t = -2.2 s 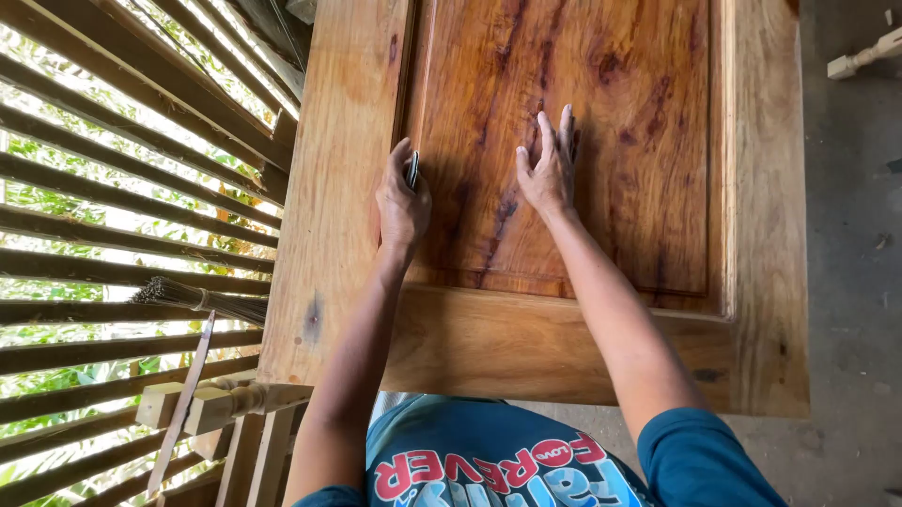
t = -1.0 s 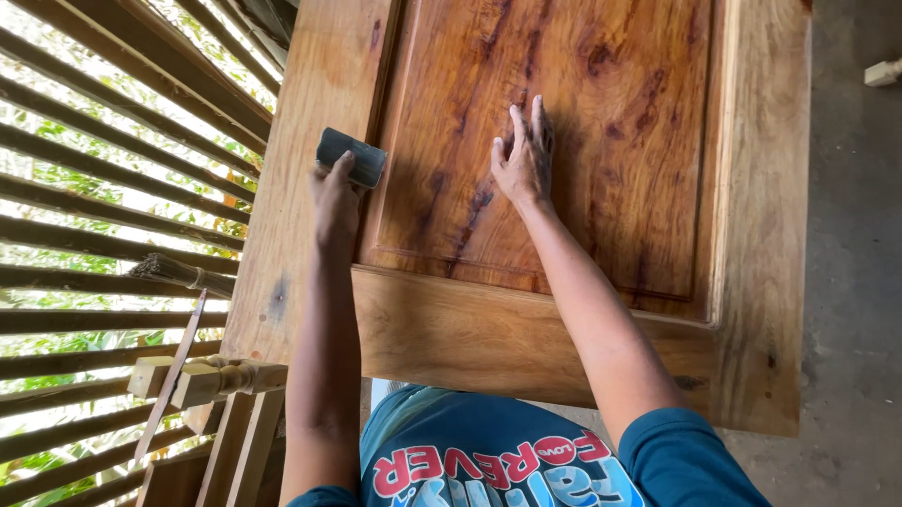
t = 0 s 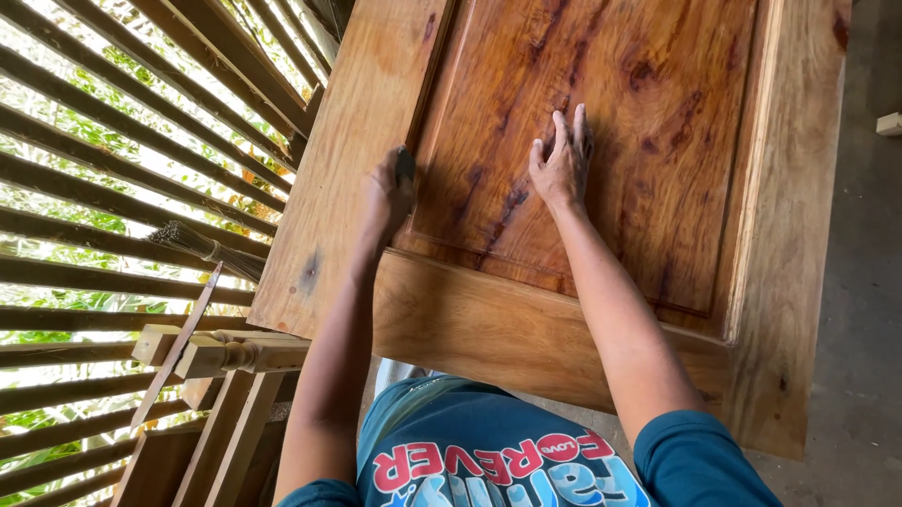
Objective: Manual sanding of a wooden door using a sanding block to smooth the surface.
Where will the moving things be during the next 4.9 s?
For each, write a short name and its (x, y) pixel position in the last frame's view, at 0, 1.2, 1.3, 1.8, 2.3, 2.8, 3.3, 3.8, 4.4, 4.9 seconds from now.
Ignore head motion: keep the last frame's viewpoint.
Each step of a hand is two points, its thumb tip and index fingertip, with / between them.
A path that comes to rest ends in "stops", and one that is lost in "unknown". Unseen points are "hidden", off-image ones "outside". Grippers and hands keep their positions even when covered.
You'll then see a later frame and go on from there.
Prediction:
dark sandpaper block: (404, 166) (433, 139) (440, 116) (470, 40) (428, 208) (483, 49) outside (450, 182) outside hidden
left hand: (406, 171)/(406, 150) (428, 144)/(430, 119) (435, 123)/(437, 97) (462, 48)/(472, 17) (419, 222)/(427, 195) (473, 59)/(480, 33) outside (441, 192)/(450, 168) outside (470, 107)/(481, 89)
right hand: (539, 140)/(560, 110) (542, 137)/(566, 102) (545, 137)/(570, 102) (554, 143)/(580, 105) (548, 146)/(570, 111) (552, 147)/(588, 109) (550, 150)/(591, 110) (545, 156)/(588, 113) (550, 154)/(597, 109) (551, 159)/(598, 114)

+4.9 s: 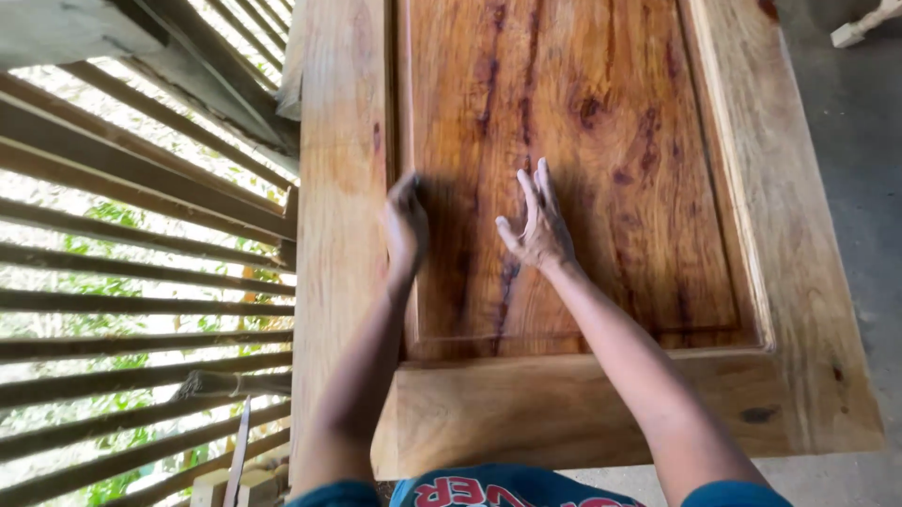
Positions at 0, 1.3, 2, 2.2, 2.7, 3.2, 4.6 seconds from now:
dark sandpaper block: hidden hidden (431, 296) (415, 313) (372, 357) (325, 405) hidden
left hand: (408, 195)/(412, 176) (430, 107)/(431, 81) (420, 315)/(420, 276) (428, 185)/(426, 159) (369, 197)/(381, 164) (352, 406)/(352, 364) (373, 355)/(377, 316)
right hand: (498, 221)/(526, 169) (502, 227)/(532, 177) (499, 234)/(523, 184) (500, 229)/(524, 180) (504, 231)/(513, 188) (399, 285)/(390, 247) (543, 221)/(563, 189)

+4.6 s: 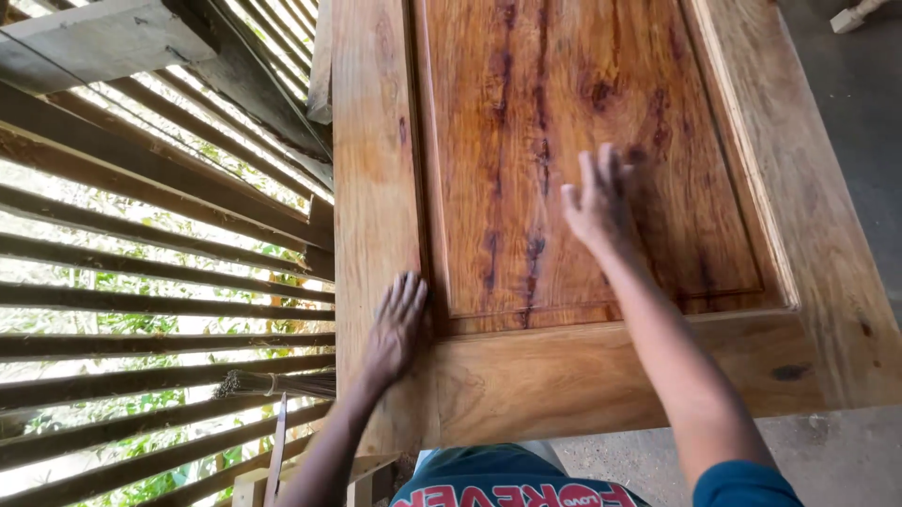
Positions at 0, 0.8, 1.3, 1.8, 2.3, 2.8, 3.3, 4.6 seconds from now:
dark sandpaper block: hidden hidden hidden hidden hidden (400, 225) (373, 199) (369, 130)
left hand: (419, 317)/(420, 280) (437, 267)/(416, 227) (422, 110)/(404, 76) (429, 321)/(416, 271) (412, 168)/(405, 129) (416, 255)/(401, 211) (384, 222)/(370, 184) (383, 148)/(360, 111)
right hand: (567, 183)/(584, 150) (591, 193)/(624, 158) (591, 191)/(626, 154) (591, 195)/(625, 157) (593, 193)/(627, 155) (594, 194)/(627, 157) (597, 192)/(631, 153) (599, 190)/(634, 152)

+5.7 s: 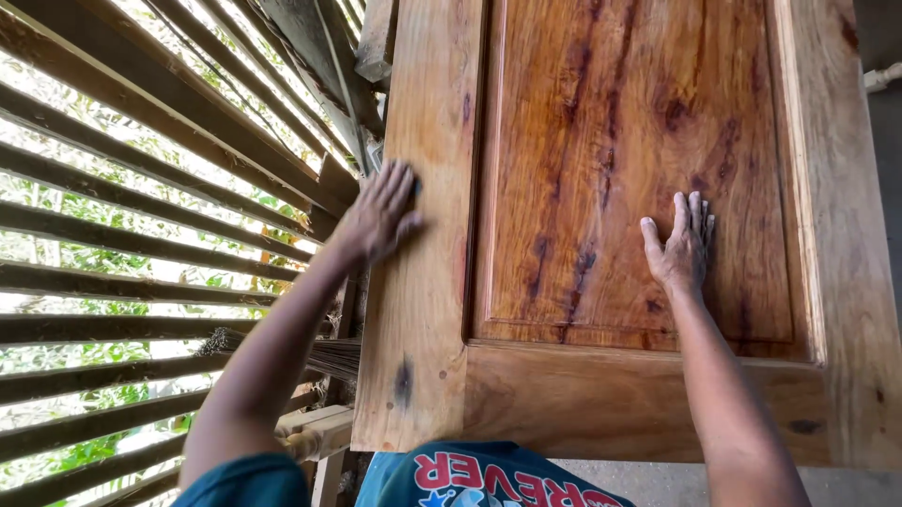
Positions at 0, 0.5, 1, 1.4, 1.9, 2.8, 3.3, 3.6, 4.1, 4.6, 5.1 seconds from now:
dark sandpaper block: (410, 187) (437, 302) (477, 148) (472, 191) (465, 251) (431, 368) (475, 89) (451, 139) (408, 232) (410, 156) (378, 371)
left hand: (422, 212)/(408, 165) (448, 344)/(439, 281) (479, 174)/(474, 126) (489, 227)/(478, 176) (458, 287)/(463, 230) (432, 413)/(429, 348) (492, 117)/(473, 73) (446, 316)/(439, 258) (416, 267)/(403, 211) (432, 188)/(402, 140) (402, 411)/(372, 358)
right hand: (644, 219)/(683, 190) (646, 226)/(683, 197) (648, 227)/(689, 196) (649, 228)/(691, 198) (657, 233)/(697, 206) (652, 239)/(689, 213) (661, 241)/(698, 215) (660, 240)/(698, 215) (663, 241)/(700, 214) (658, 229)/(693, 202) (650, 202)/(682, 179)

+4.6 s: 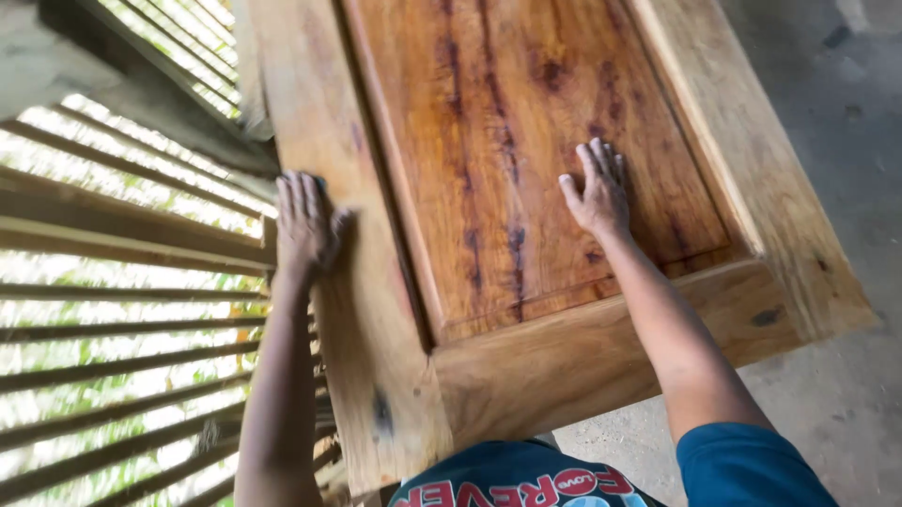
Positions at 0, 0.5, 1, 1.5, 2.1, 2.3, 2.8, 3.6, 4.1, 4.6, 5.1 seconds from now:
dark sandpaper block: (316, 187) (351, 394) (369, 421) (387, 447) (409, 422) (399, 432) (383, 465) outside (341, 406) (357, 358) hidden
left hand: (346, 209)/(303, 175) (386, 422)/(342, 384) (392, 366)/(351, 336) (434, 348)/(390, 324) (353, 355)/(355, 318) (314, 368)/(336, 320) (382, 489)/(403, 490) outside (347, 428)/(365, 409) (264, 373)/(251, 366) (312, 386)/(278, 382)
right hand: (563, 176)/(583, 142) (549, 155)/(569, 125) (544, 160)/(560, 131) (538, 158)/(555, 127) (453, 428)/(430, 413) (415, 426)/(400, 409) (412, 466)/(382, 446) outside (361, 387)/(323, 393) (318, 341)/(340, 268) (314, 227)/(328, 177)

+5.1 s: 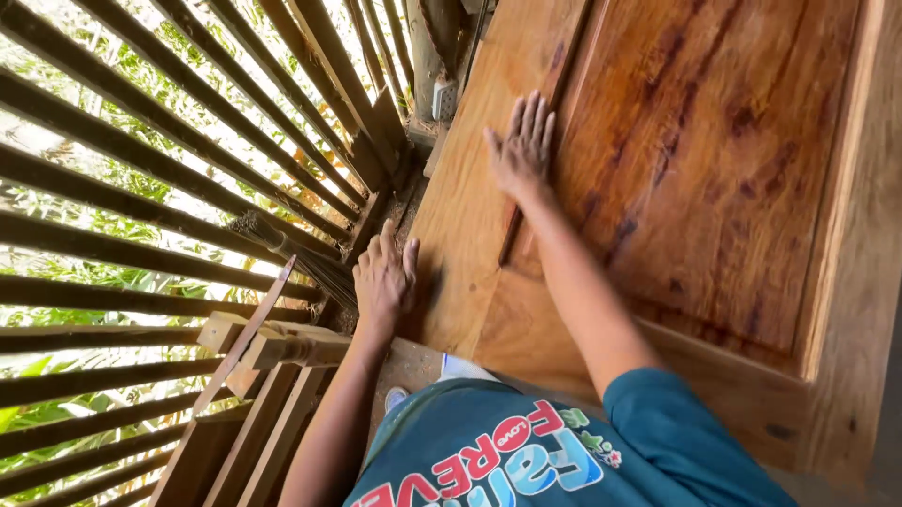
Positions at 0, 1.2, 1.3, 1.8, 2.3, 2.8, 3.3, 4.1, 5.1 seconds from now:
left hand: (414, 242)/(386, 220) (418, 246)/(387, 226) (414, 238)/(380, 224) (401, 193)/(393, 198) (354, 172)/(376, 153) (322, 213)/(350, 188) (216, 370)/(261, 325) (293, 362)/(276, 325) (298, 368)/(284, 339)
right hand: (488, 124)/(525, 93) (526, 55)/(550, 18) (478, 75)/(494, 34) (474, 103)/(450, 62) (405, 239)/(360, 207) (399, 206)/(368, 181) (365, 175)/(353, 132) (360, 177)/(356, 133) (325, 280)/(323, 240)

